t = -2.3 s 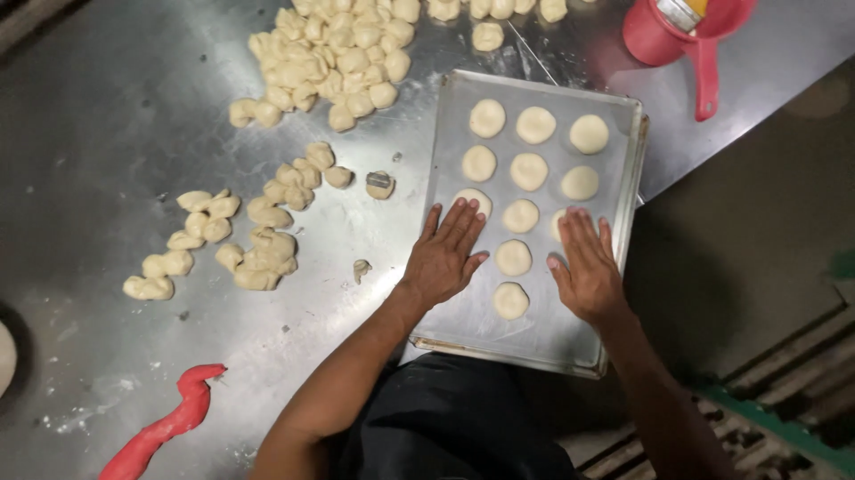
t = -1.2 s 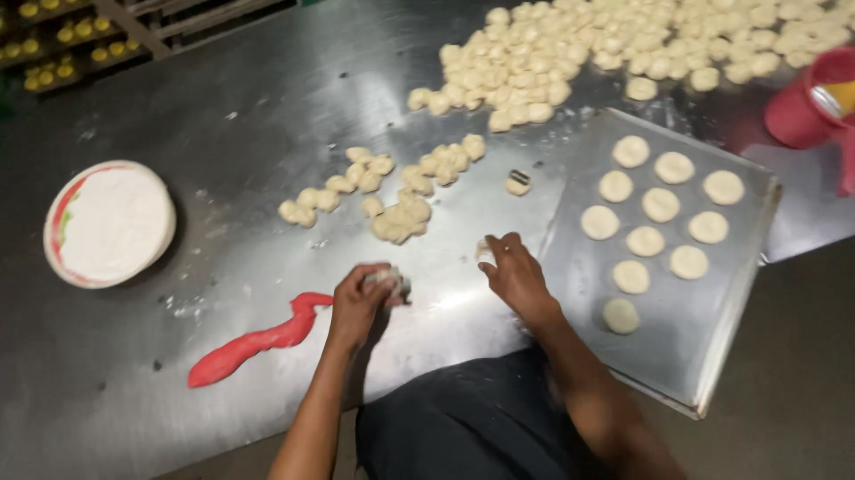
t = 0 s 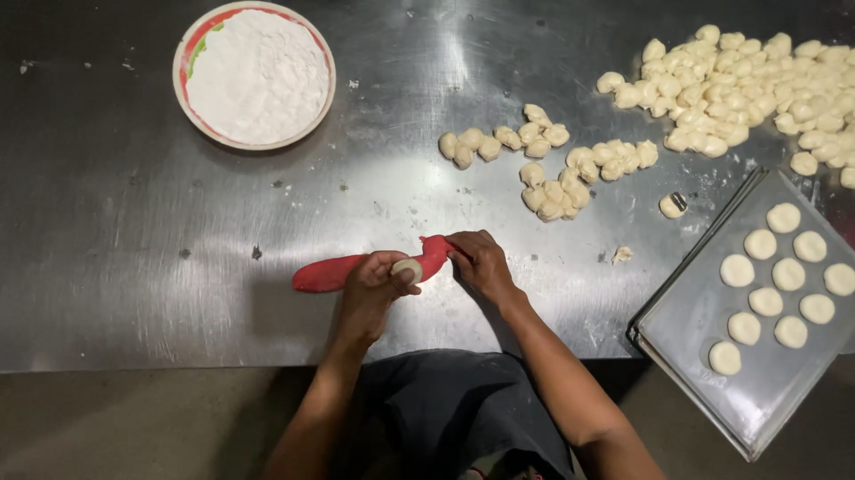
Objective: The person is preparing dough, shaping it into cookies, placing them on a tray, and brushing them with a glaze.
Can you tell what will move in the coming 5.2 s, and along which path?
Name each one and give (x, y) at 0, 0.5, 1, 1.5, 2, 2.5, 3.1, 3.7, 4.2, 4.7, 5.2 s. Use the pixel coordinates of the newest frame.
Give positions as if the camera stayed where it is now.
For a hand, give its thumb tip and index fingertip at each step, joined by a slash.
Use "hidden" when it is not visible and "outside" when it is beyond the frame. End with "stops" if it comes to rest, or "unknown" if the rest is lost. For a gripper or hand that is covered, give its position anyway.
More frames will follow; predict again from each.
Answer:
pale dough piece: (407, 271) (465, 258) (627, 301) (604, 309) (587, 303) (553, 306) (572, 299) (575, 301) (577, 303) outside (840, 386)
small red dough bit: hidden (515, 265) (604, 305) (571, 301) (562, 303) hidden hidden hidden hidden hidden hidden
left hand: (409, 269)/(409, 259) (466, 275)/(463, 255) (609, 319)/(600, 287) (584, 310)/(579, 290) (571, 310)/(559, 291) (539, 302)/(526, 297) (502, 289)/(509, 269) (484, 279)/(488, 262) (559, 275)/(567, 264) (783, 389)/(808, 349) (805, 390)/(795, 358)
right hand: (448, 253)/(446, 239) (518, 284)/(513, 260) (614, 307)/(616, 281) (584, 292)/(566, 282) (572, 307)/(576, 290) (541, 302)/(542, 298) (569, 306)/(568, 298) (560, 253)/(583, 231) (551, 312)/(560, 295) (813, 390)/(826, 381) (798, 397)/(806, 383)

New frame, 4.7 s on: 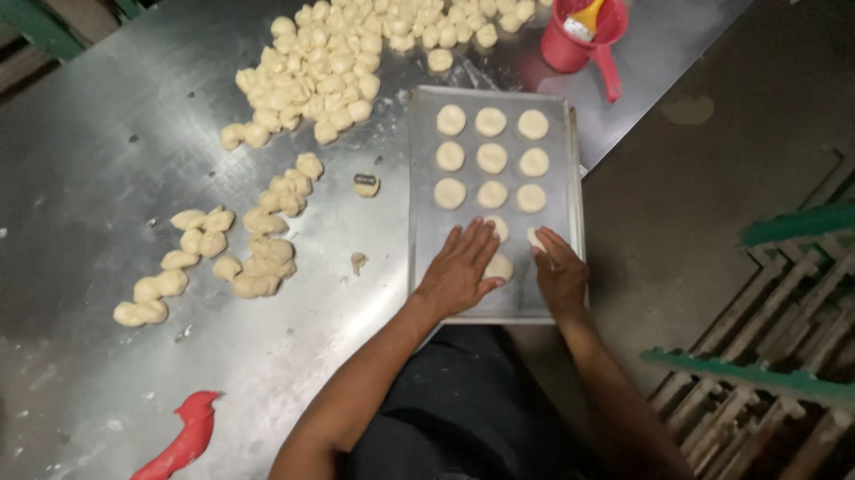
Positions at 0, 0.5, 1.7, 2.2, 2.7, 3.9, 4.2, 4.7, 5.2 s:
red dough rope: (182, 447) (182, 447) (173, 443) (223, 428) (199, 450) (176, 410) (212, 433) (165, 430) (165, 430)
pale dough piece: (537, 239) (541, 239) (433, 298) stops
left hand: (501, 281)/(494, 234) (510, 272)/(499, 243) outside outside outside (124, 472)/(127, 436) outside/(139, 461) outside outside
right hand: (537, 249)/(540, 233) (548, 252)/(548, 234) outside/(104, 469) (229, 469)/(193, 449) (189, 466)/(164, 437) (163, 427)/(138, 422) (174, 464)/(148, 458) outside outside

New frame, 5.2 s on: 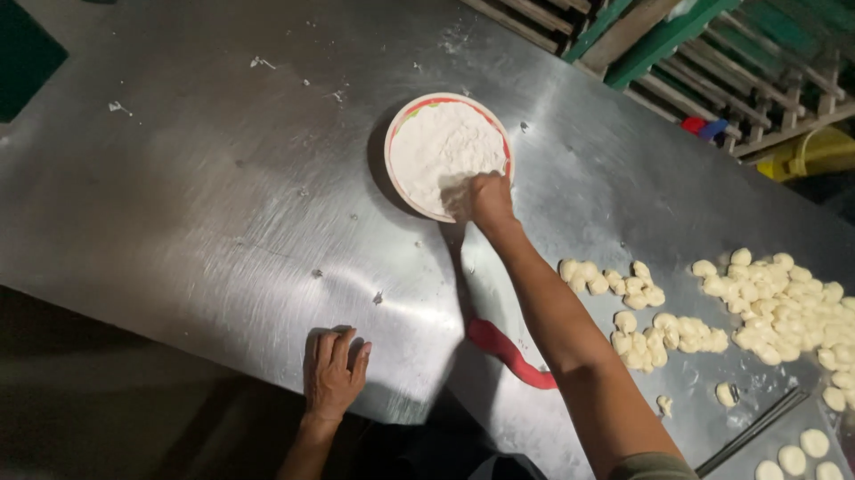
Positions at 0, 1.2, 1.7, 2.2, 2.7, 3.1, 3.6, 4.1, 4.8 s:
red dough rope: (509, 355) (525, 376) (533, 365) (521, 425) (546, 380) (521, 365) (546, 365) stops
pale dough piece: (568, 269) (568, 269) (568, 269) (568, 269) (568, 269) (568, 269) (566, 249) (533, 316) (550, 367)
small dough scrap: (664, 405) (664, 405) (664, 405) (664, 405) (664, 405) (664, 405) (664, 405) (654, 385) (595, 340)
left hand: (367, 345)/(352, 330) (551, 349)/(548, 311) (566, 336)/(561, 296) outside/(566, 448) (583, 395)/(581, 360) (600, 374)/(607, 339) (566, 257)/(557, 248) (538, 325)/(532, 305) (554, 367)/(554, 357)
right hand: (470, 202)/(468, 193) (588, 370)/(612, 352) (602, 347)/(638, 326) outside/(589, 460) (583, 445)/(603, 409) (606, 402)/(629, 377) (662, 426)/(676, 410) (654, 398)/(656, 382) (605, 362)/(608, 343)

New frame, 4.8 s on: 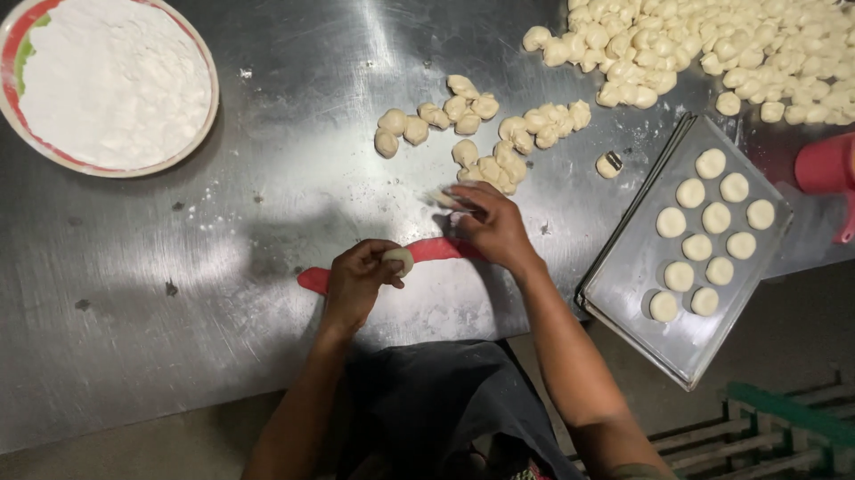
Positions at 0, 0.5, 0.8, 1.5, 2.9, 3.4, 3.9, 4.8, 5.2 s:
red dough rope: (415, 251) (394, 264) (399, 263) (427, 254) stops
pale dough piece: (397, 261) (448, 263) (482, 249) (560, 264) (540, 266) (549, 250) (595, 252) (680, 257) (673, 257)
small dough scrap: (445, 200) (355, 136) stops
small red dough bit: hidden hidden (505, 261) (572, 272) hidden hidden hidden hidden hidden
left hand: (399, 260)/(400, 247) (447, 264)/(445, 254) (484, 246)/(482, 240) (581, 291)/(569, 256) (536, 272)/(540, 261) (458, 257)/(461, 235) (437, 246)/(442, 227) (685, 292)/(702, 268) (695, 302)/(699, 268)
right hand: (459, 219)/(454, 198) (494, 264)/(500, 246) (507, 264)/(507, 251) (576, 278)/(568, 259) (552, 269)/(559, 264) (563, 258)/(561, 246) (561, 212)/(594, 201) (715, 307)/(737, 287) (723, 322)/(743, 304)

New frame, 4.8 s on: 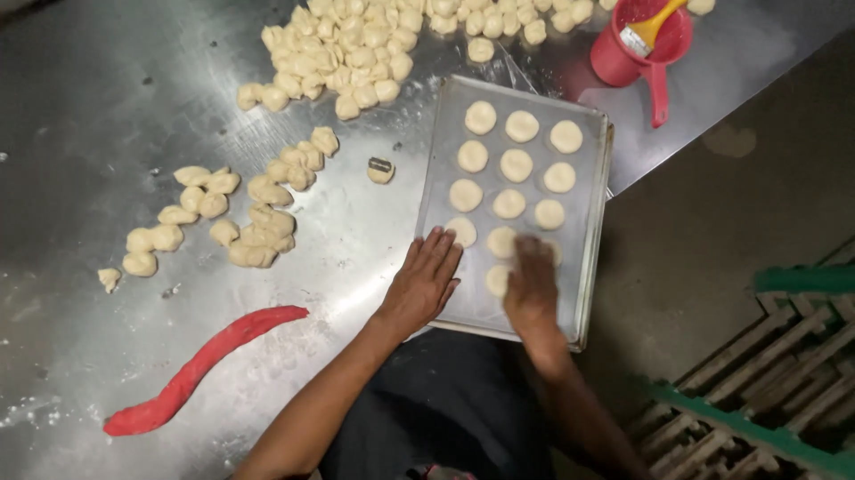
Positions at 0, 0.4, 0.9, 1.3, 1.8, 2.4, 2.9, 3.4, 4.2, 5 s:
pale dough piece: (325, 140) (325, 140) (331, 162) (339, 187) (142, 429) (252, 314) (307, 308) (309, 301) (329, 291) hidden
small red dough bit: hidden hidden hidden hidden hidden (323, 295) (298, 320) (295, 308) hidden hidden
left hand: (454, 275)/(454, 244) (481, 275)/(471, 237) (333, 146)/(325, 136) (345, 194)/(335, 175) (116, 443)/(112, 427) (236, 318)/(242, 312) (283, 346)/(288, 306) (286, 305)/(284, 289) (240, 355)/(228, 308) (197, 385)/(204, 359)
right hand: (511, 268)/(516, 238) (541, 272)/(551, 244) (585, 286)/(579, 273) (508, 286)/(504, 276) (242, 354)/(233, 331) (326, 299)/(329, 289) (316, 319)/(318, 309) (314, 317)/(289, 294) (328, 304)/(322, 297) (322, 265)/(347, 244)

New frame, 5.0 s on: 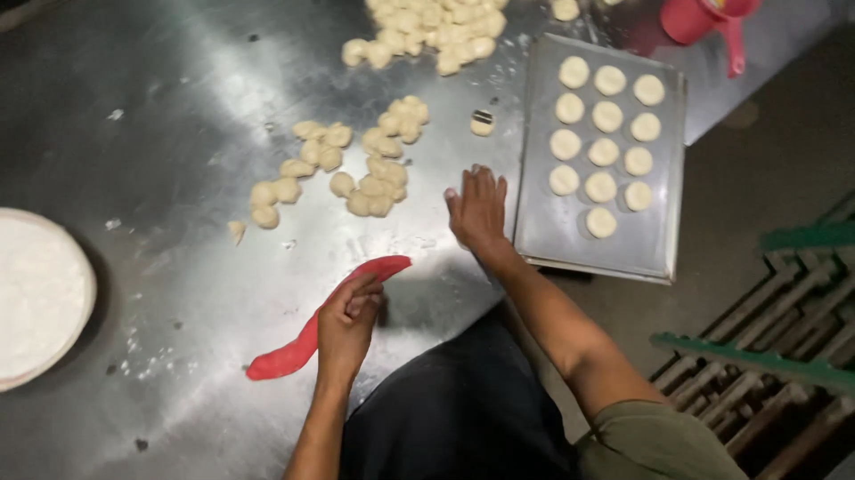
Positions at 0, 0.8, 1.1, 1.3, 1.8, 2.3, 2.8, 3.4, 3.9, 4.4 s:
pale dough piece: hidden (506, 245) (582, 241) (646, 223) (656, 212) (641, 216) stops
pale dough piece: (374, 140) (374, 140) (374, 140) (374, 140) (374, 140) (374, 140) (346, 191) (303, 270) (367, 266) (430, 225)
flat round dough disc: (600, 223) (600, 223) (600, 223) (604, 206) (595, 214) (601, 207) stops
left hand: (375, 305)/(374, 283) (525, 240)/(506, 229) (611, 230)/(599, 213) (641, 221)/(650, 186) (642, 242)/(648, 208) (446, 97)/(440, 79) (414, 54)/(403, 45) (316, 275)/(289, 254) (359, 273)/(357, 266) (446, 263)/(422, 222)
right hand: (451, 198)/(470, 177) (579, 227)/(568, 220) (602, 239)/(589, 220) (667, 219)/(670, 203) (658, 240)/(667, 208) (728, 211)/(724, 202) (694, 205)/(686, 200) (436, 251)/(427, 238) (402, 259)/(401, 252) (466, 241)/(452, 223)

